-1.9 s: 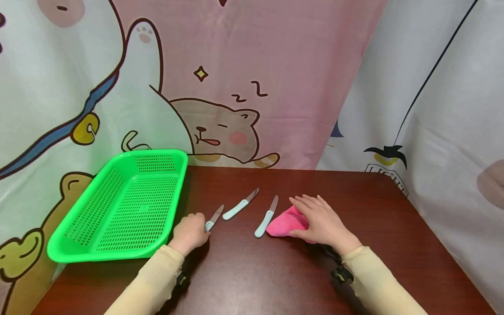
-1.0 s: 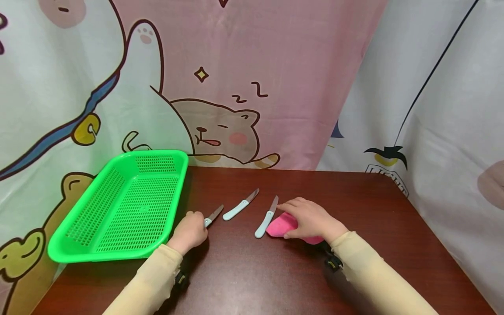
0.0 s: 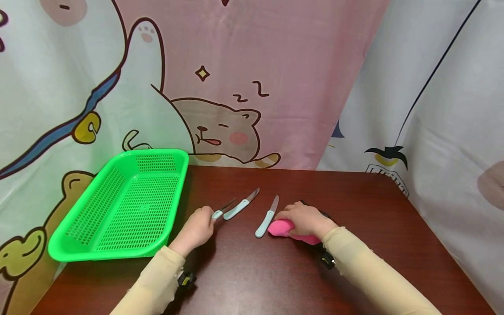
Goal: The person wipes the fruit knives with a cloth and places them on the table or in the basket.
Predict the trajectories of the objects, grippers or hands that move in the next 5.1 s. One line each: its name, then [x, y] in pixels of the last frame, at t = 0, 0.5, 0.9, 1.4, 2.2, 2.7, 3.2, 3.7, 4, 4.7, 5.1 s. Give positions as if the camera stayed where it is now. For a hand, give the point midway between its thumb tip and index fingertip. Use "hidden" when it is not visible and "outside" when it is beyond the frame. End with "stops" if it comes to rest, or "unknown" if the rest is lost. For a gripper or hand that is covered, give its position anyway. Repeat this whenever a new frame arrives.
fruit knife with pale blue handle: [219, 213] [228, 205] [234, 201] [243, 200] [252, 205] [255, 201] stops
pink and dark gray cloth: [291, 229] [296, 228] [298, 223] [287, 216] [272, 217] [273, 213] [282, 206] [287, 204] [282, 208] [274, 218] [274, 215]
left hand: [217, 221] [230, 212] [237, 209] [247, 205] [259, 204] stops
right hand: [288, 229] [291, 223] [294, 208] [284, 197] [269, 196] [273, 192] [283, 184] [290, 181] [285, 185] [272, 197] [274, 194]

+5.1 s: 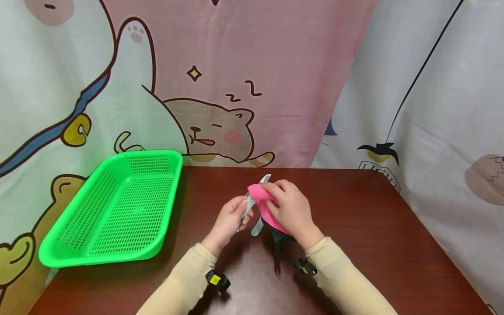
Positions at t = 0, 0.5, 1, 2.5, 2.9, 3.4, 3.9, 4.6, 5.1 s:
pink and dark gray cloth: [269, 214] [275, 208] [278, 206] [269, 219] [269, 220] [269, 220] [274, 214] [283, 209] [294, 207]
right hand: [269, 193] [277, 188] [283, 185] [268, 198] [268, 199] [269, 199] [277, 193] [288, 187] [300, 185]

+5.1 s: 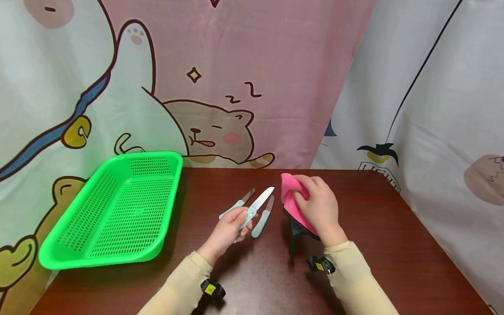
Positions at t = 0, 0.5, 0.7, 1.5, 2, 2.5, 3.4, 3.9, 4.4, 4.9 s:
fruit knife with pale blue handle: [253, 209] [251, 208] [249, 206] [246, 199] [248, 199] [249, 198] [254, 197] stops
pink and dark gray cloth: [294, 207] [296, 211] [296, 212] [294, 215] [290, 217] [278, 220] [268, 221] [279, 211] [286, 209] [276, 217]
left hand: [257, 215] [256, 213] [253, 211] [251, 203] [251, 202] [251, 198] [255, 201] stops
right hand: [300, 186] [304, 189] [304, 190] [301, 193] [297, 195] [284, 198] [274, 197] [287, 189] [295, 188] [284, 193]

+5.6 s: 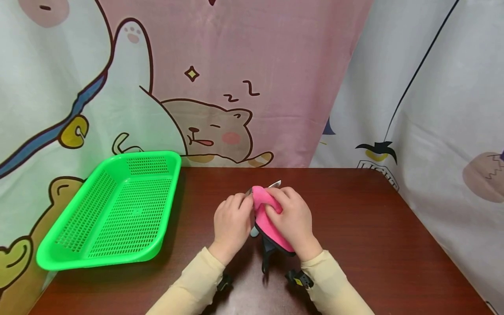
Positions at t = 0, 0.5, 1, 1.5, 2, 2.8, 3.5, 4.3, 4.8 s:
pink and dark gray cloth: [267, 221] [272, 217] [278, 211] [282, 209] [284, 208] [266, 222] [269, 220] [290, 211] [289, 213]
left hand: [258, 203] [256, 202] [256, 202] [256, 202] [253, 202] [255, 201] [256, 204] [252, 205] [249, 198]
right hand: [271, 198] [277, 193] [286, 187] [291, 185] [294, 185] [272, 199] [275, 197] [299, 188] [299, 191]

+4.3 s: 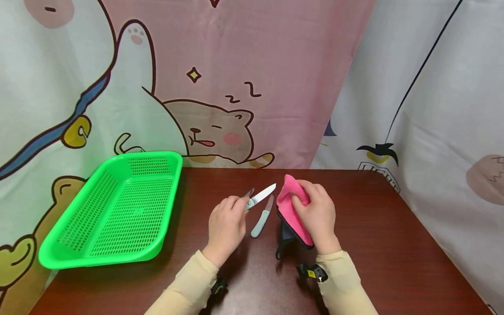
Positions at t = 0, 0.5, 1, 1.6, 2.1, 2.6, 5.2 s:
fruit knife with pale blue handle: [251, 202] [247, 197] [237, 179] [184, 150] [142, 161] [129, 179] hidden
left hand: [252, 206] [249, 199] [240, 180] [187, 155] [146, 162] [129, 183] unknown

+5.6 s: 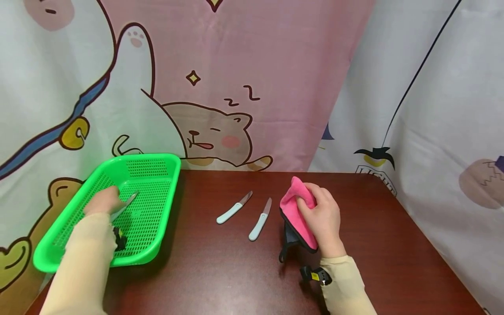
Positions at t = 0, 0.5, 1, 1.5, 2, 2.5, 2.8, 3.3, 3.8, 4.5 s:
left hand: [129, 198] [137, 179] [163, 158] [202, 160] [237, 182] [247, 198] [247, 202] [242, 212] [240, 212] [238, 210]

